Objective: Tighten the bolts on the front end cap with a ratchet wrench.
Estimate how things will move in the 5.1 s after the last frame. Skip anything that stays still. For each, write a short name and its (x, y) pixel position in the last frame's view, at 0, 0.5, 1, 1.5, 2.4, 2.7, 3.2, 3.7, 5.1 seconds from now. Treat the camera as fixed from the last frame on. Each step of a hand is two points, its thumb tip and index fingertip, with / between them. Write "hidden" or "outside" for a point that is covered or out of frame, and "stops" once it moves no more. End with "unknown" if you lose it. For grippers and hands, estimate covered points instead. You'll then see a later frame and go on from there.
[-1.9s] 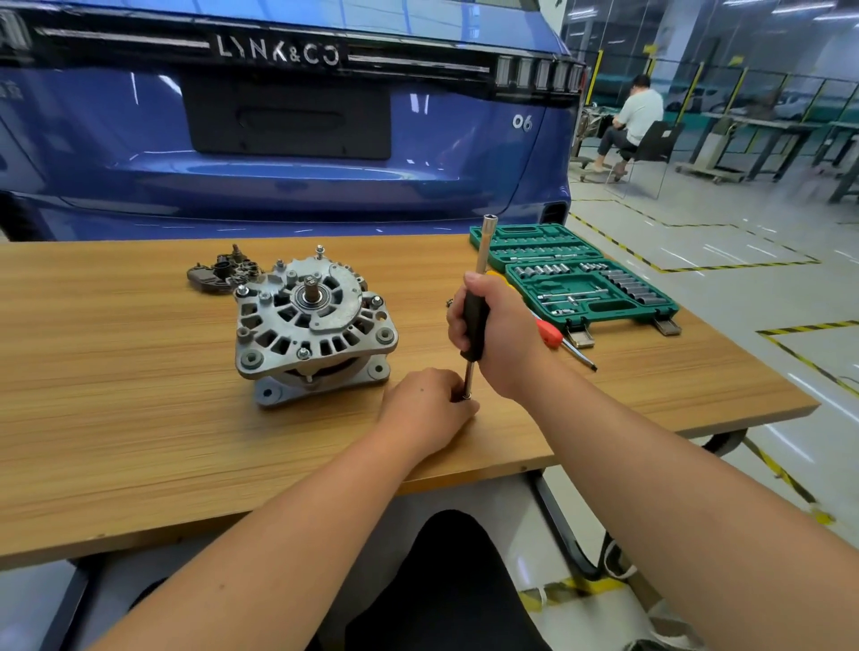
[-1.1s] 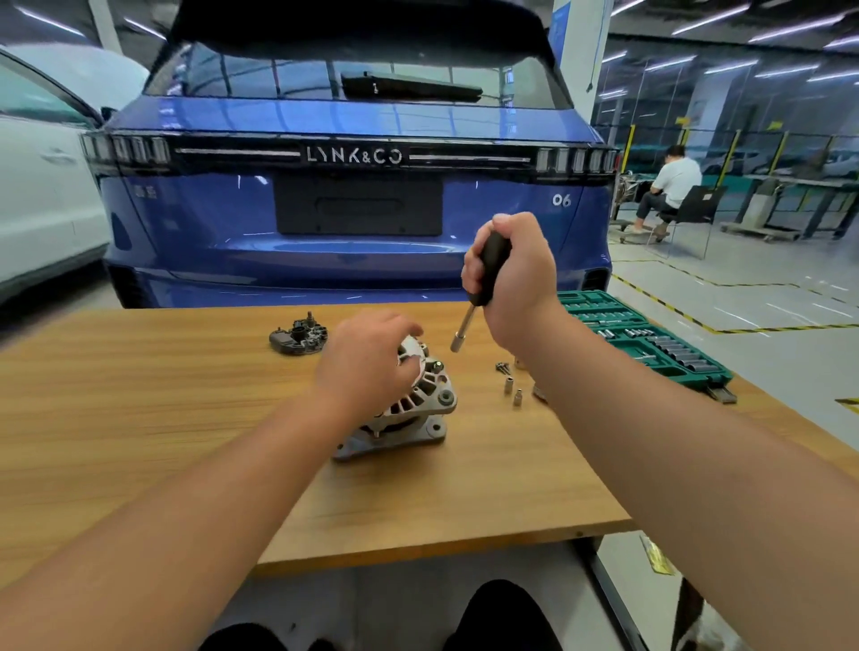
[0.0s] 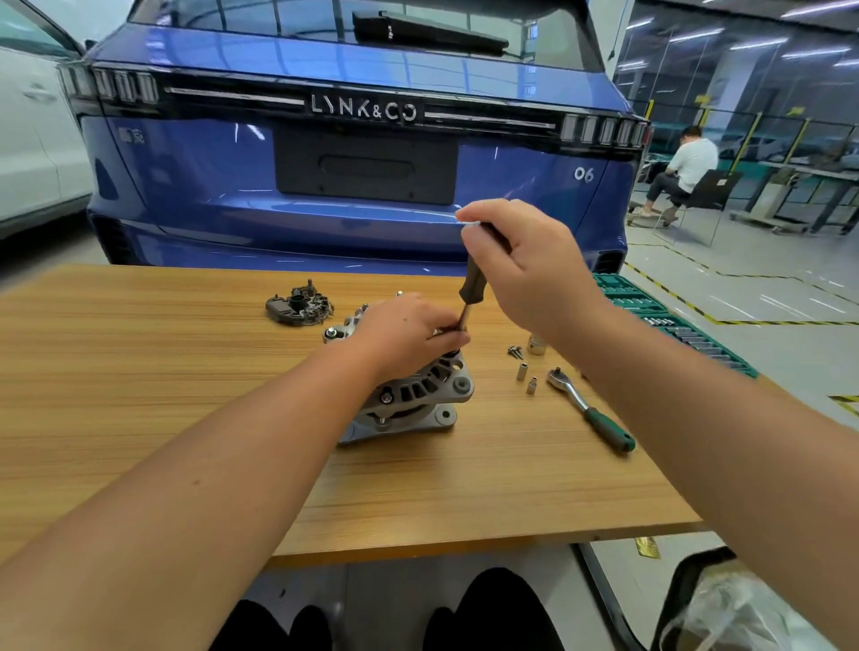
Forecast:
right hand: (475, 225)/(454, 220) (450, 227)/(528, 248) (436, 249)/(481, 254) (461, 273)/(461, 232) (475, 261)/(466, 237) (445, 243)/(497, 238) (476, 246)/(480, 234) (467, 233)/(523, 241) (440, 259)/(499, 250)

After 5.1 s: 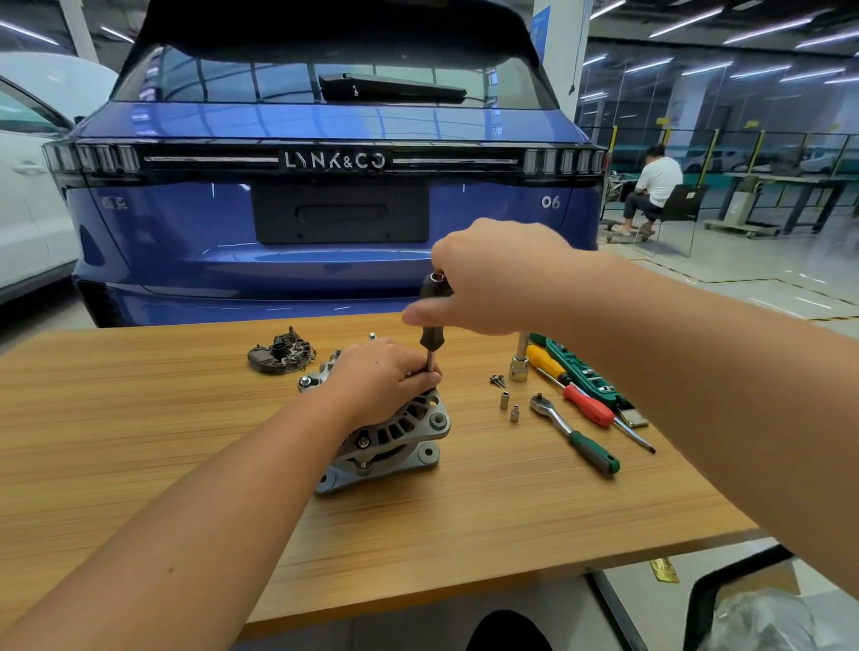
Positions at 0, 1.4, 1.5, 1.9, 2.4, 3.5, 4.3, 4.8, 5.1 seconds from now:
right hand: (399, 304)/(456, 289) (429, 311)/(419, 298) (421, 297)/(462, 294) (415, 282)/(471, 285) (408, 284)/(481, 290) (413, 299)/(463, 290) (415, 303)/(471, 302) (411, 298)/(475, 304) (429, 301)/(460, 288)

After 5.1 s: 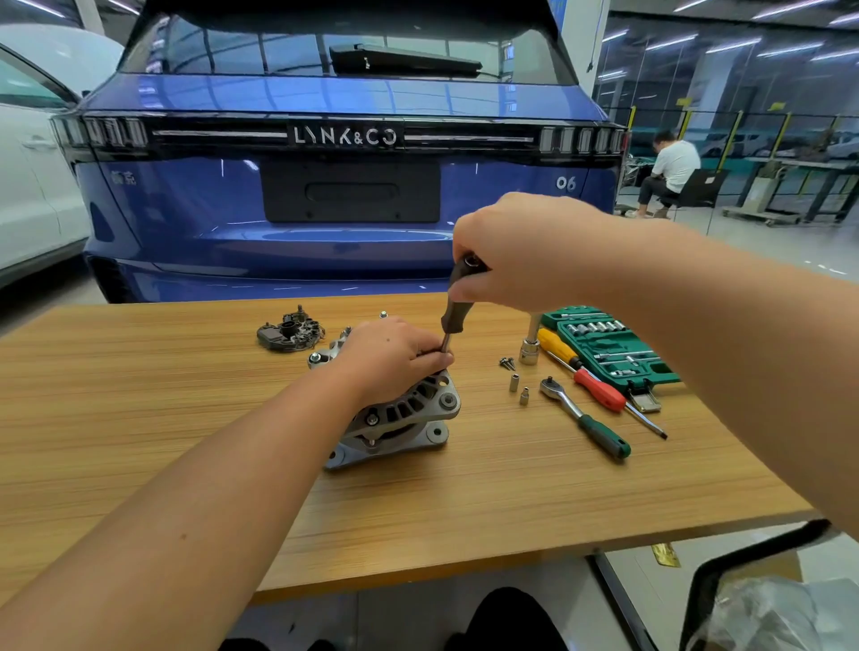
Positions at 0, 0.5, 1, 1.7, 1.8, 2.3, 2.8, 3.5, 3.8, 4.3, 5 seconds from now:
right hand: (441, 277)/(473, 265) (429, 273)/(484, 274) (423, 277)/(481, 277) (435, 291)/(464, 280) (432, 276)/(483, 279) (428, 276)/(483, 277) (433, 270)/(488, 277) (449, 297)/(438, 268) (430, 283)/(466, 265) (429, 303)/(451, 274) (434, 274)/(475, 268)

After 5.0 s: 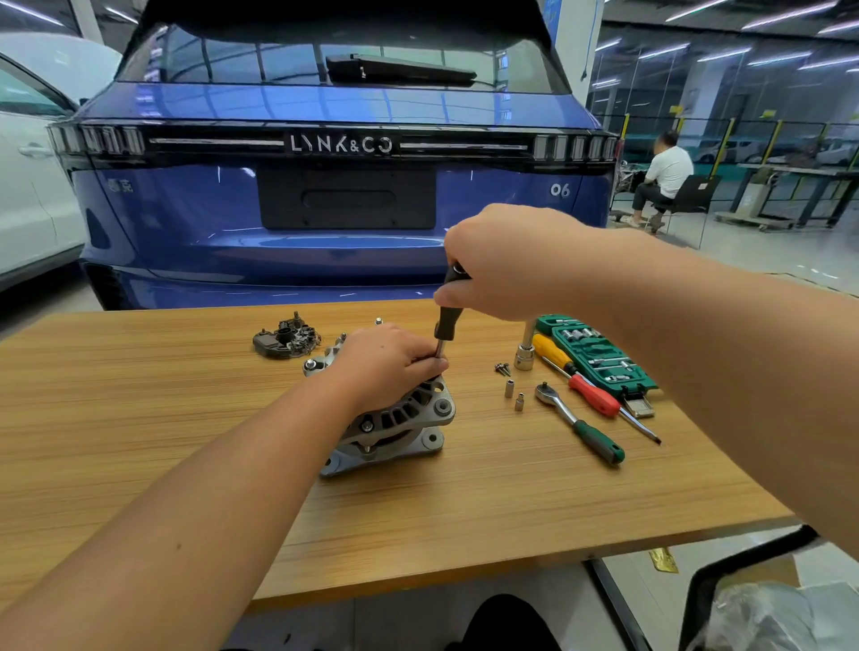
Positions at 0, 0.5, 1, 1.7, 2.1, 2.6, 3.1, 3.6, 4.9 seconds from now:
right hand: (428, 282)/(469, 275) (430, 273)/(480, 291) (428, 286)/(472, 286) (438, 256)/(478, 276) (428, 296)/(457, 280) (411, 281)/(473, 285) (431, 281)/(470, 294) (437, 272)/(477, 293) (427, 299)/(461, 288)

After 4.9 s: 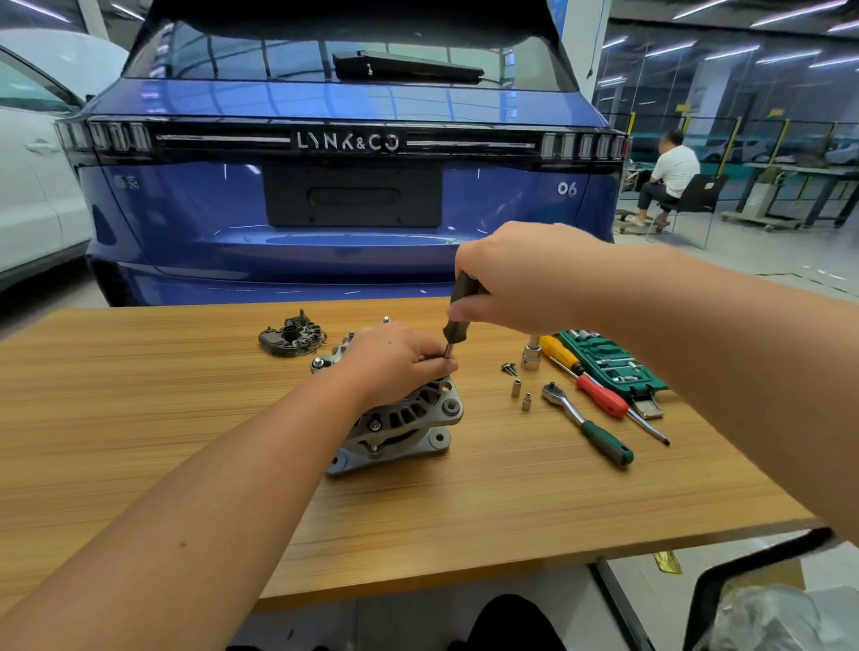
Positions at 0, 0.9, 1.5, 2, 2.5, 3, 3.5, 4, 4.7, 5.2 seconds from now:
right hand: (438, 298)/(471, 288) (437, 298)/(480, 275) (452, 311)/(453, 278) (435, 301)/(477, 272) (432, 300)/(474, 276) (418, 282)/(477, 288) (435, 307)/(463, 276) (433, 306)/(480, 288) (433, 292)/(472, 302) (448, 309)/(438, 293)

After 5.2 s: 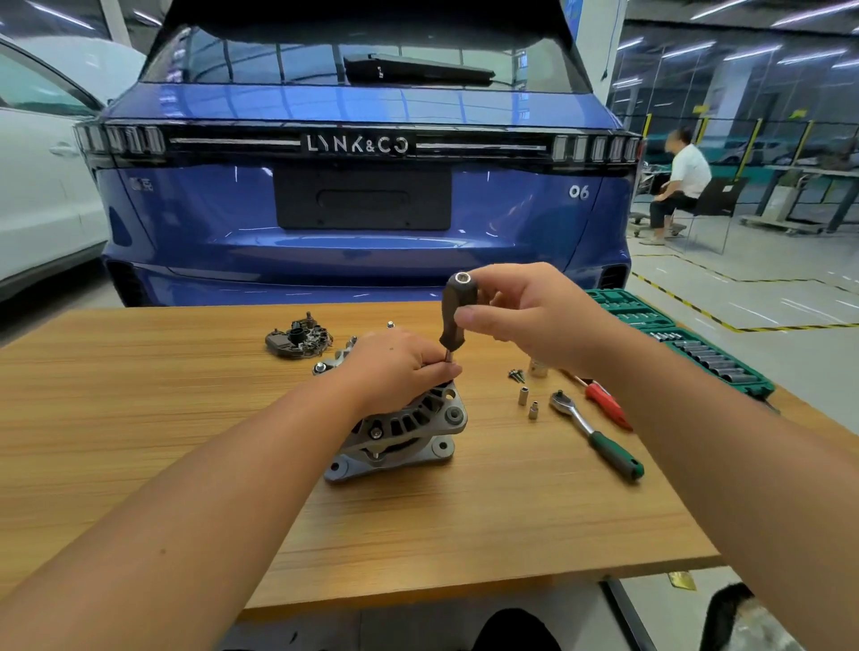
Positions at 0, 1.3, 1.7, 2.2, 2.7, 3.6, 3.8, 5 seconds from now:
left hand: (458, 361)/(445, 380) (460, 362)/(458, 369) (459, 364)/(452, 368) (461, 366)/(456, 367) (456, 364)/(452, 371) (457, 368)/(449, 376) (456, 364)/(445, 378) (456, 365)/(455, 368)
right hand: (451, 316)/(441, 299) (448, 313)/(432, 296) (443, 306)/(463, 291) (467, 297)/(421, 292) (448, 310)/(443, 291) (442, 296)/(484, 305) (445, 283)/(488, 306) (461, 318)/(466, 284)

